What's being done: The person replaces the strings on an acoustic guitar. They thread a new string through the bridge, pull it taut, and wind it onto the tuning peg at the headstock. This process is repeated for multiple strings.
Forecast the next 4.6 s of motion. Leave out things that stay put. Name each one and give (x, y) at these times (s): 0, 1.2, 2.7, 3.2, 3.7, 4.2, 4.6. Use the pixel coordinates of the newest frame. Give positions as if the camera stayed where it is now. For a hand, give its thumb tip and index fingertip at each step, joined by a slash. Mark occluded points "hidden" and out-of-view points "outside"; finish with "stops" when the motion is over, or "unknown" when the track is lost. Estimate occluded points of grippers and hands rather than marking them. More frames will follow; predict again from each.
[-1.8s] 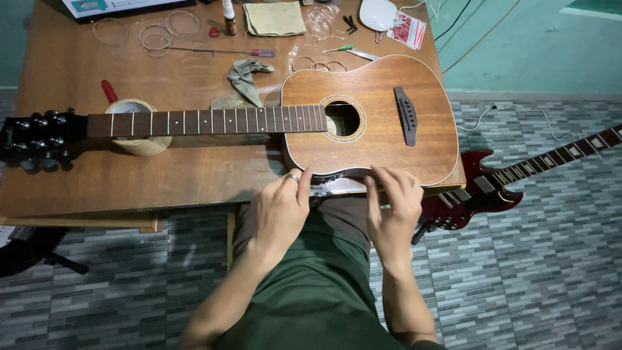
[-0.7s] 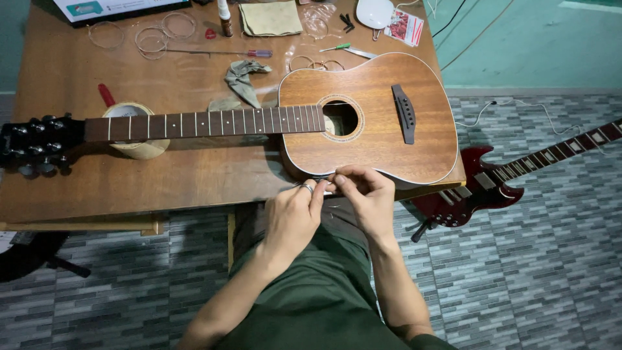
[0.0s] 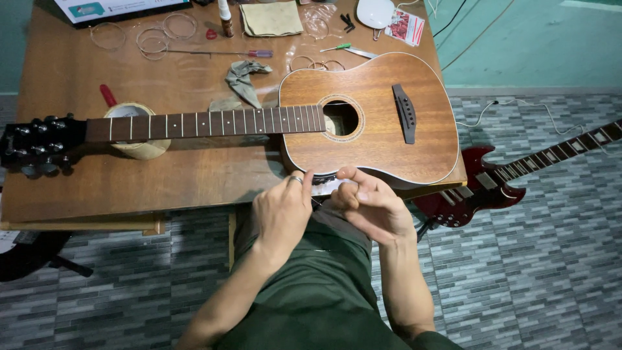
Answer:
thin metal guitar string: (324, 201) (333, 177) (329, 186) (345, 188) (322, 190) (356, 186) (341, 193)
left hand: (315, 174)/(300, 192) (322, 182)/(304, 204) (320, 189)/(301, 206) (324, 198)/(305, 214) (310, 188)/(310, 191) (367, 235)/(354, 192) (339, 195)/(339, 195)
right hand: (360, 197)/(337, 171) (352, 173)/(350, 168) (333, 188)/(329, 188) (381, 164)/(354, 168) (328, 193)/(324, 191) (360, 164)/(353, 184) (345, 184)/(351, 180)

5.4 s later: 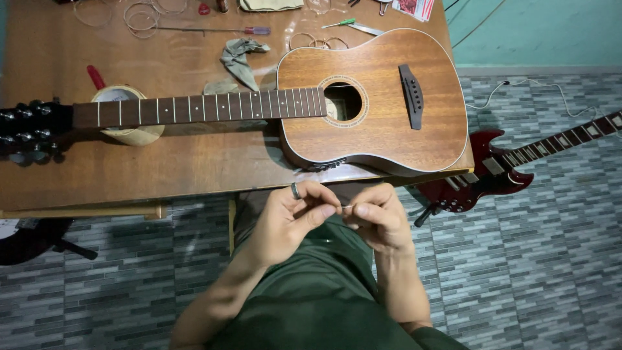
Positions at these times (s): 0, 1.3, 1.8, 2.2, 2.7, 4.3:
thin metal guitar string: (346, 206) (340, 205) (333, 203) (292, 178) (316, 229) (230, 144)
left hand: (335, 206)/(339, 201) (331, 209)/(331, 199) (310, 190)/(316, 203) (102, 168)/(127, 182) (298, 235)/(297, 237) (40, 106)/(35, 104)
right hand: (355, 209)/(345, 208) (347, 208)/(345, 210) (355, 194)/(348, 197) (452, 160)/(435, 165) (340, 240)/(328, 223) (410, 93)/(409, 91)

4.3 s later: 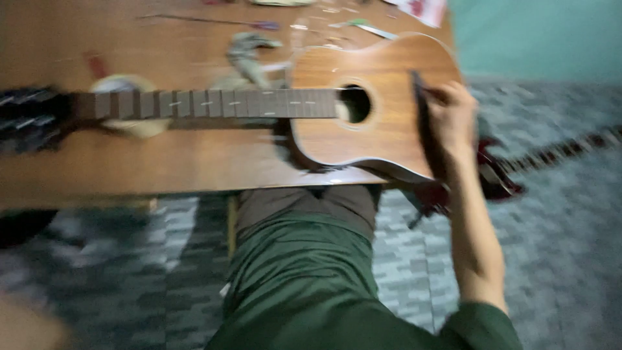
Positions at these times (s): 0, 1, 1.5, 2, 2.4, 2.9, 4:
thin metal guitar string: (243, 131) (248, 95) (252, 97) (421, 91) (425, 89) (359, 102) (254, 93)
left hand: (47, 78)/(42, 75) (35, 89)/(34, 94) (67, 76)/(49, 64) (417, 90)/(418, 80) (425, 91)/(417, 93) (320, 109)/(312, 122) (36, 94)/(20, 85)
right hand: (426, 93)/(424, 91) (433, 91)/(439, 100) (429, 89)/(435, 102) (433, 98)/(437, 104) (434, 97)/(438, 100) (438, 93)/(432, 89) (437, 91)/(434, 90)

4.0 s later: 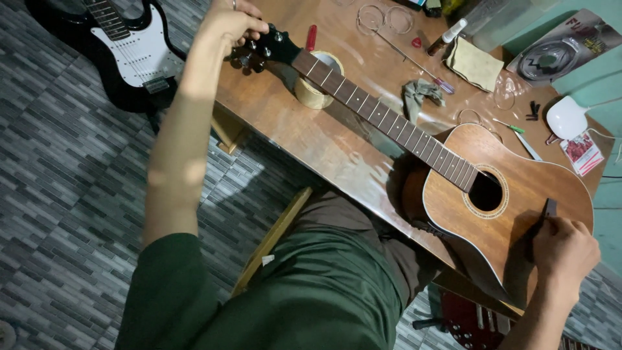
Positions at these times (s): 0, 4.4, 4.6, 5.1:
right hand: (553, 224)/(549, 221) (488, 177)/(487, 174) (490, 174)/(486, 170) (485, 168)/(478, 167)

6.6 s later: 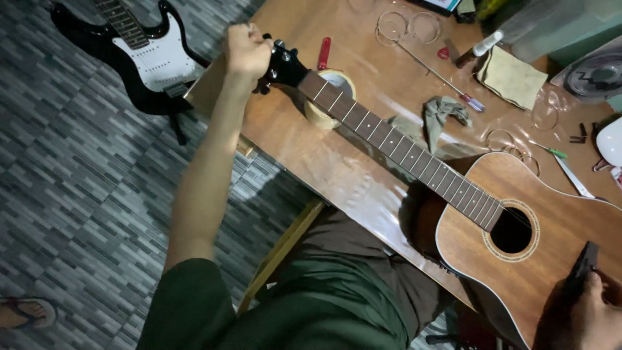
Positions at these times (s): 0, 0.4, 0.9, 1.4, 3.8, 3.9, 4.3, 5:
thin metal guitar string: (413, 146) (416, 143) (404, 131) (404, 138) (387, 130) (385, 132) (383, 130) (401, 135)
right hand: (594, 275)/(593, 268) (599, 275)/(599, 272) (525, 183)/(529, 179) (324, 78)/(325, 67) (279, 43)/(277, 44) (277, 44)/(276, 44) stops

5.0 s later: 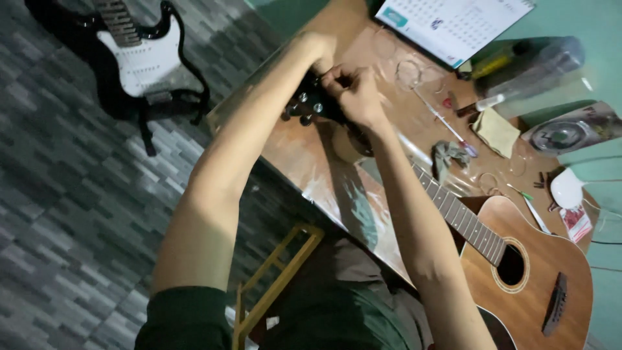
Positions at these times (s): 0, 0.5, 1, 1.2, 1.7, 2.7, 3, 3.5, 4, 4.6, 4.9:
thin metal guitar string: (432, 180) (431, 176) (430, 176) (430, 177) (429, 177) (429, 175) (430, 175) (432, 173) (441, 178) (391, 135) (390, 134)
left hand: (319, 68)/(318, 65) (319, 71)/(313, 66) (313, 63)/(311, 65) (314, 68)/(308, 71) (317, 67)/(312, 68) (318, 75)/(320, 74) (319, 76)/(317, 75) (318, 70)/(315, 75) (315, 72)/(316, 74) (315, 80)/(314, 79) (323, 81)/(321, 74)

